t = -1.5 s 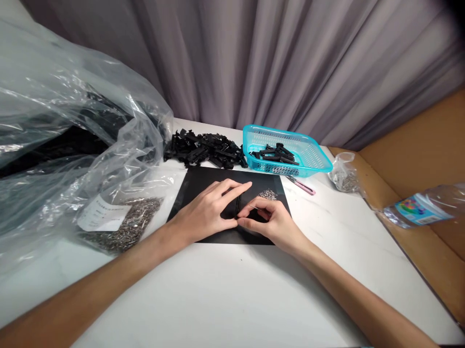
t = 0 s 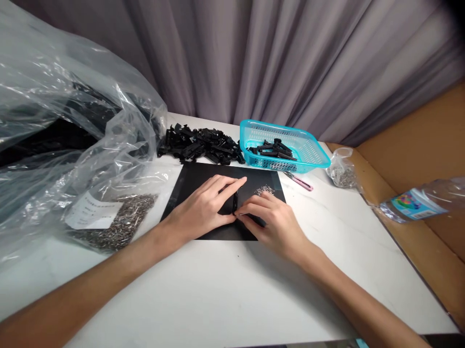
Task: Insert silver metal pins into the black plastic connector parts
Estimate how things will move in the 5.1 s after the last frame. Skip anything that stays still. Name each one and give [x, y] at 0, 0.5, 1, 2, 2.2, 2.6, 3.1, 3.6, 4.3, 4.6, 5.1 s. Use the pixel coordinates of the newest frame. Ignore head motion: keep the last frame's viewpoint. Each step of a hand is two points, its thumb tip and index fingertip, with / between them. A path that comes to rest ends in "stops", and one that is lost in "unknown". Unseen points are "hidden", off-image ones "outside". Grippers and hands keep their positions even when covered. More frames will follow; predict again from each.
left hand: [233, 207]/[250, 181] [234, 208]/[249, 178] [235, 207]/[250, 180] [237, 209]/[252, 180] [237, 207]/[249, 181] [237, 210]/[252, 182] [238, 210]/[251, 184] [237, 212]/[249, 188] [248, 212]/[247, 175] stops
right hand: [242, 214]/[237, 218] [247, 209]/[242, 214] [248, 214]/[239, 218] [248, 212]/[244, 219] [249, 213]/[245, 225] [243, 215]/[242, 218] [241, 216]/[242, 218] [237, 217]/[243, 220] [262, 193]/[251, 198] [246, 211]/[243, 211] [252, 208]/[249, 212]

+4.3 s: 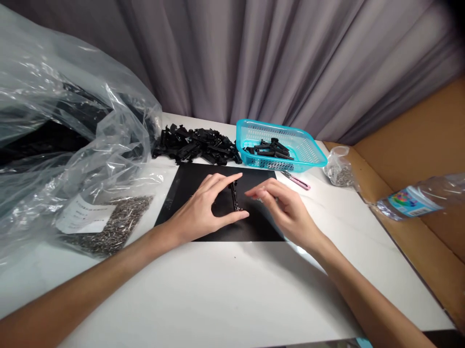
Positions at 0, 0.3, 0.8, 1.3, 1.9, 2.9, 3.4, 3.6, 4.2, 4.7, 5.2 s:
thin metal tool with white tip: [246, 211] [247, 209] [249, 205] [251, 213] [247, 224] [248, 224] [249, 219] [247, 220] [253, 215] stops
left hand: [245, 213]/[243, 176] [243, 212]/[240, 179] [243, 211]/[242, 180] [240, 211]/[244, 177] [236, 210]/[247, 179] stops
right hand: [258, 194]/[247, 199] [242, 213]/[239, 213] [248, 209]/[245, 213] [251, 210]/[245, 216] [253, 215]/[244, 223] [253, 218]/[243, 220] [251, 214]/[242, 214] [250, 215]/[239, 215] [249, 214]/[241, 213] [249, 216]/[244, 216] [248, 213]/[243, 209]

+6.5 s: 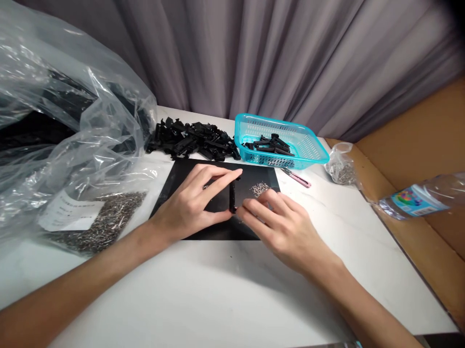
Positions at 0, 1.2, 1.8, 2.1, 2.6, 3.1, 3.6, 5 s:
black plastic connector part: [232, 195] [233, 199] [232, 203] [232, 204] [232, 200] [231, 203] [231, 205] [236, 204]
thin metal tool with white tip: hidden [253, 213] [251, 214] [251, 215] [256, 218] [258, 242] [255, 244] [262, 224]
left hand: [231, 201]/[246, 173] [234, 207]/[245, 176] [232, 212]/[243, 187] [232, 211]/[244, 187] [232, 207]/[243, 178] [232, 215]/[241, 179] [233, 216]/[242, 180] [237, 213]/[248, 184]
right hand: [248, 213]/[245, 219] [240, 218]/[239, 218] [236, 224]/[242, 221] [236, 225]/[242, 223] [241, 223]/[241, 220] [243, 228]/[235, 228] [247, 225]/[237, 224] [247, 221]/[243, 229]

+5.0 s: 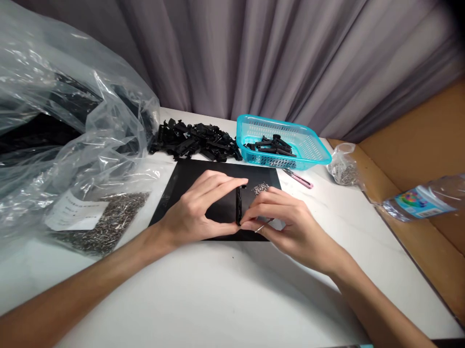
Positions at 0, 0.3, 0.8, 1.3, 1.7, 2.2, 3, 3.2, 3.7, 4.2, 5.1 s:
black plastic connector part: [238, 205] [238, 205] [239, 207] [235, 199] [233, 197] [231, 196] [231, 199] stops
thin metal tool with white tip: [264, 224] [261, 220] [260, 215] [271, 200] [253, 196] [248, 200] [246, 206] [247, 205] [284, 185] [283, 188] [283, 193]
left hand: [239, 214]/[250, 184] [240, 214]/[249, 186] [241, 217]/[251, 190] [245, 221]/[242, 186] [241, 218]/[237, 187] [241, 217]/[235, 189] [243, 217]/[233, 193] [243, 217]/[234, 193] [241, 216]/[236, 188] stops
right hand: [249, 221]/[246, 229] [239, 223]/[246, 227] [235, 226]/[248, 226] [283, 175]/[260, 199] [261, 189]/[250, 200] [257, 189]/[246, 202] [250, 197]/[239, 216] [251, 195]/[241, 214] [274, 185]/[268, 190] [267, 191]/[259, 184] [266, 193]/[260, 194]

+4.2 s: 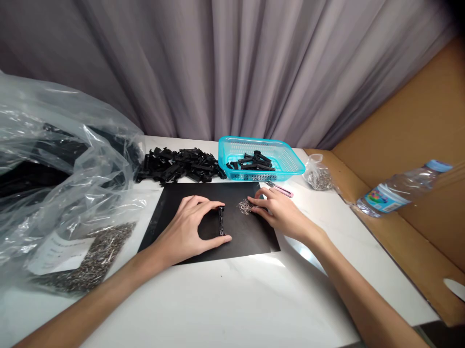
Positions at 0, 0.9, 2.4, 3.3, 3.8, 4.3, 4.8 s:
thin metal tool with white tip: [266, 203] [266, 208] [262, 206] [256, 212] [253, 214] stops
left hand: [229, 238]/[224, 208] [229, 238]/[225, 207] [229, 241]/[226, 208] [228, 241]/[226, 207] [232, 250]/[227, 211] [232, 247]/[229, 210] [231, 246]/[228, 210]
right hand: [253, 208]/[246, 201] [251, 210]/[246, 211] [252, 210]/[243, 208] [252, 211]/[237, 210] [248, 212]/[236, 214] [246, 211]/[237, 210] [244, 208]/[239, 207]

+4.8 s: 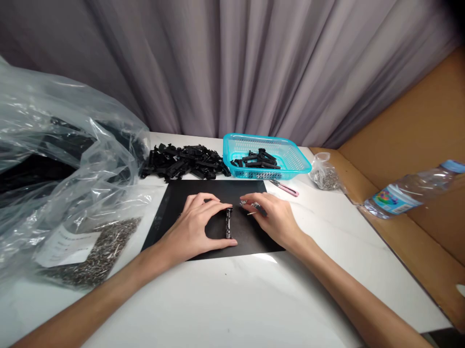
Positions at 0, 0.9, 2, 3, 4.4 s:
thin metal tool with white tip: [254, 212] hidden [240, 222] hidden [249, 206]
right hand: [248, 206]/[243, 204] [234, 211]/[235, 211] [236, 211]/[233, 215] [254, 199]/[242, 201] [238, 207]/[232, 210]

